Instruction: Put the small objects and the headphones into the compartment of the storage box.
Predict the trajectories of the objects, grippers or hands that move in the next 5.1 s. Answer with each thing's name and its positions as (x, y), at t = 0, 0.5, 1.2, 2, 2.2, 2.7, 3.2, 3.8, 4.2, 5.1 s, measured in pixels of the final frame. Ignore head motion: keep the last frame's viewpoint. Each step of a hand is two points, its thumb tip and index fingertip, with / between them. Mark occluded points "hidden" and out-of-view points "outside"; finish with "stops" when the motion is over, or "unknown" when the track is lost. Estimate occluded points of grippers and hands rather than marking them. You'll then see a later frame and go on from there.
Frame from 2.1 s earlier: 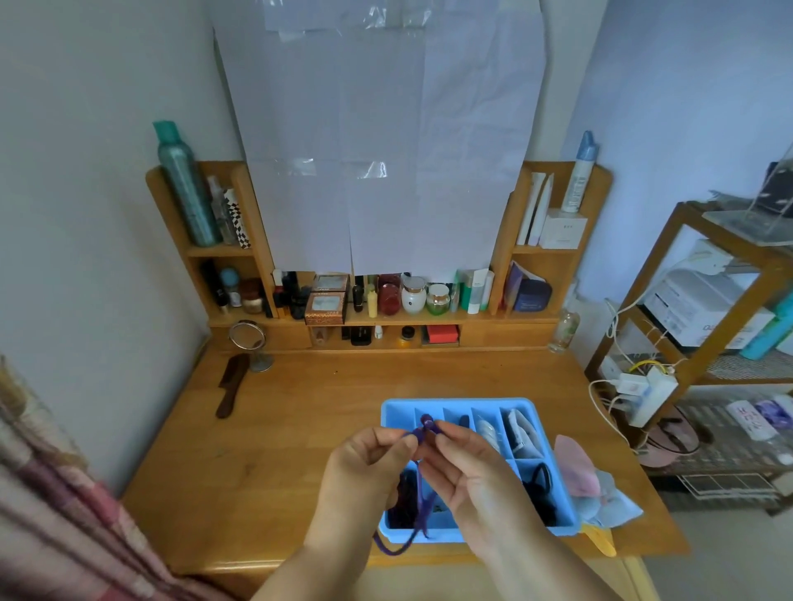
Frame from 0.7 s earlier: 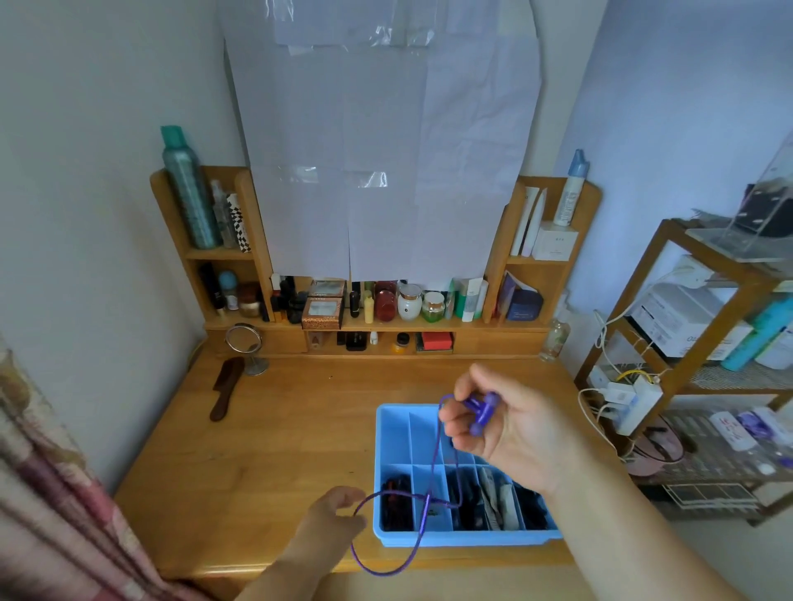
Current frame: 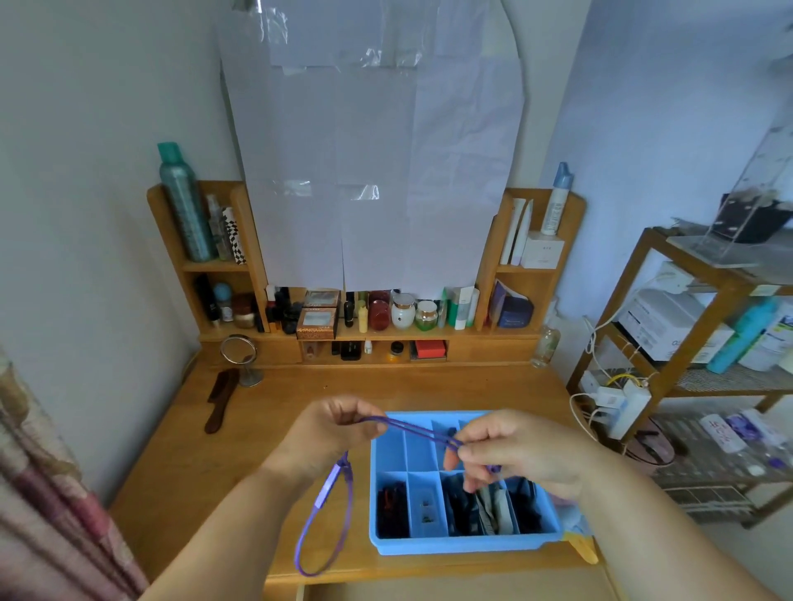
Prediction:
purple neckband headphones: (359, 452) (419, 456) (421, 456) (421, 443) (416, 452) (402, 491) (426, 483) (475, 461) (461, 426) (442, 440)
left hand: (386, 428)/(388, 427) (423, 462)/(443, 476) (417, 481)/(415, 475) (405, 479)/(432, 466) (389, 485)/(352, 419) (402, 441)/(420, 473) (453, 431)/(448, 475) (460, 426)/(446, 408) (453, 403)/(462, 405) (445, 425)/(450, 430)
right hand: (457, 453)/(449, 472) (427, 414)/(416, 424) (447, 410)/(441, 423) (447, 403)/(428, 405) (454, 426)/(437, 421) (411, 460)/(407, 491) (434, 463)/(429, 483) (476, 440)/(477, 462) (460, 413)/(450, 417) (436, 476)/(434, 458)

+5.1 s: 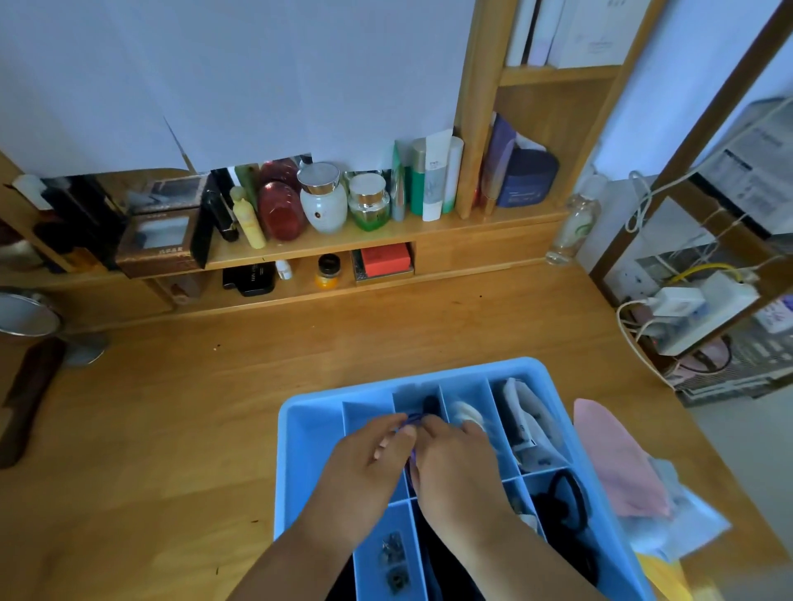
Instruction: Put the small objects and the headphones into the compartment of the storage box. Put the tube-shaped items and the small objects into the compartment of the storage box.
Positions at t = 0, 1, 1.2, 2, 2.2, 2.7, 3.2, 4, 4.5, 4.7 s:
purple neckband headphones: (414, 434) (427, 417) (422, 432) (425, 419) (423, 422) (423, 429) stops
left hand: (415, 425)/(426, 428) (419, 436)/(422, 442) (412, 438)/(418, 410) (450, 490)/(456, 475) (451, 499)/(452, 493) (428, 552)/(433, 509) outside outside outside outside
right hand: (408, 500)/(402, 472) (429, 467)/(430, 443) (430, 460)/(446, 469) (459, 466)/(449, 465) (456, 480)/(456, 478) (530, 594)/(506, 547) outside outside outside outside

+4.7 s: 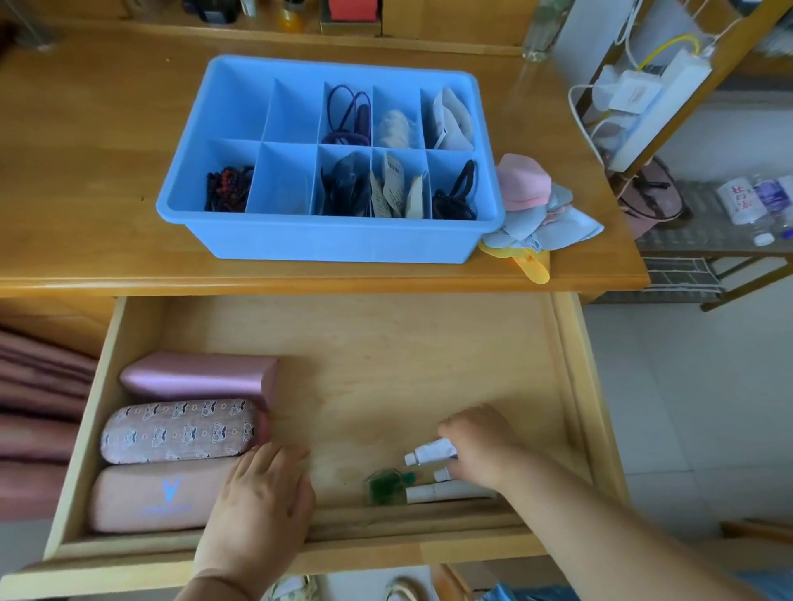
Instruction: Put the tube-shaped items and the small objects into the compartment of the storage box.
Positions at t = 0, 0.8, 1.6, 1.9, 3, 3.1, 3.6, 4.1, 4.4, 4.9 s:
bunch of small ointment tubes: (432, 452) (294, 299) (293, 120) (295, 133) stops
pair of white ointment tubes: (446, 488) hidden hidden hidden (458, 474) (454, 484) (520, 457) (498, 488) (495, 488) (427, 395)
left hand: (302, 476)/(304, 461) (302, 263)/(297, 255) (216, 156)/(232, 125) (225, 179)/(252, 167) (301, 497)/(311, 461) (301, 499)/(310, 462) (301, 502)/(314, 465) (304, 502)/(313, 467) (307, 505)/(316, 462) (232, 320)/(245, 259)
right hand: (452, 452)/(454, 453) (260, 318)/(262, 324) (288, 103)/(289, 107) (334, 135)/(314, 114) (492, 470)/(491, 460) (491, 489)/(495, 474) (558, 415)/(578, 435) (543, 475)/(535, 481) (534, 473)/(528, 480) (464, 410)/(470, 414)

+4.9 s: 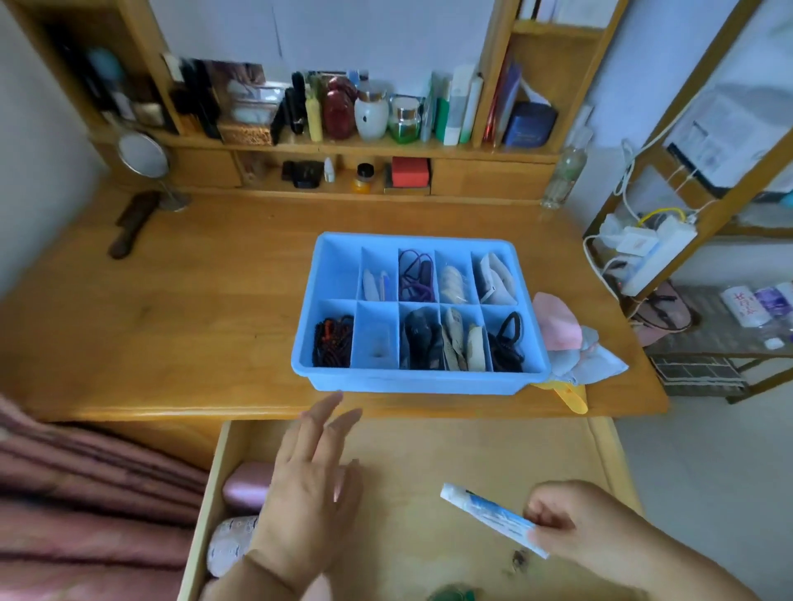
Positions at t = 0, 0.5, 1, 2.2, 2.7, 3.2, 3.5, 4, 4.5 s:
pair of white ointment tubes: (494, 519) (396, 280) (381, 281) stops
small metal trinket: (518, 561) hidden hidden (501, 556) (466, 543) (389, 456) (353, 342) (381, 358) (376, 367)
left hand: (352, 461)/(360, 409) (336, 410)/(334, 349) (336, 430)/(337, 352) outside/(357, 543) (458, 595)/(455, 514) (392, 466)/(411, 453) (366, 347)/(374, 338) (377, 348)/(401, 354) (360, 340)/(385, 346)
right hand: (530, 539)/(538, 544) (403, 290)/(403, 273) (386, 273)/(384, 274) (518, 557)/(502, 552) (468, 550)/(468, 552) (390, 459)/(388, 449) (401, 399)/(398, 396) (427, 462)/(425, 456) (484, 532)/(473, 521)

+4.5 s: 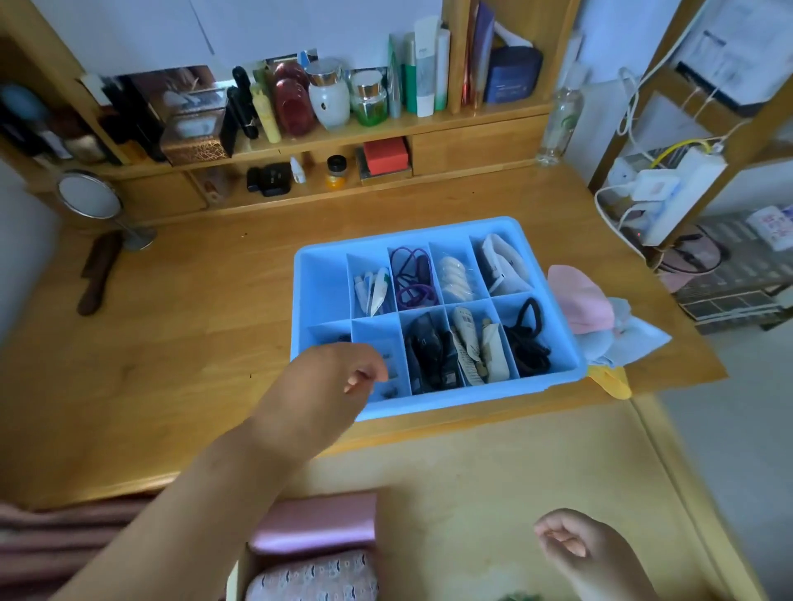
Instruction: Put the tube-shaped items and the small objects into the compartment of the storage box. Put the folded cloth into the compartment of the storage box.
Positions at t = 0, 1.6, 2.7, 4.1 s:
small green bottle: (520, 597) (420, 478) (349, 274) (349, 274)
left hand: (365, 376)/(394, 383) (410, 483)/(420, 455) (327, 398)/(340, 384) (330, 565)/(321, 526)
right hand: (542, 554)/(529, 548) (431, 489)/(422, 474) (386, 281)/(375, 270) (612, 503)/(602, 498)

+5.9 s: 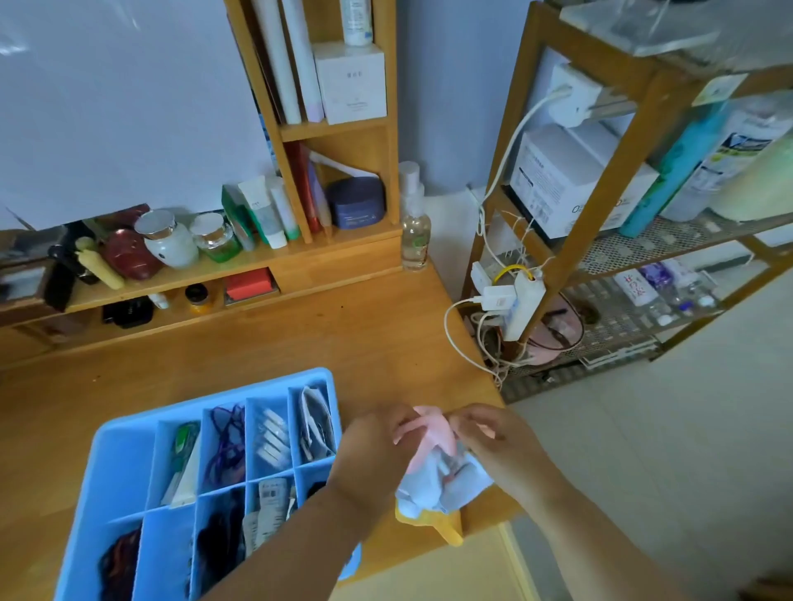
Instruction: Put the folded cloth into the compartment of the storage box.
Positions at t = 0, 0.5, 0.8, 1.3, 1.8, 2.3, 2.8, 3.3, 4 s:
pink cloth: (430, 432) (395, 464) (379, 455) (388, 484) (403, 475) (419, 502) (430, 483) (438, 472) (443, 479)
pile of blue, pink and yellow cloths: (442, 483) (444, 444) (408, 388) (407, 398) stops
left hand: (417, 424)/(417, 436) (377, 441)/(365, 469) (360, 440)/(353, 473) (374, 464)/(359, 500) (372, 417)/(370, 438) (395, 405)/(390, 442) (404, 492)/(405, 453) (394, 488)/(404, 456) (397, 470)/(399, 468)
right hand: (451, 418)/(449, 435) (442, 511)/(429, 492) (414, 423)/(406, 424) (393, 514)/(410, 472) (433, 453)/(415, 446) (437, 440)/(426, 456) (461, 431)/(443, 441) (497, 451)/(474, 433) (504, 460)/(495, 469)

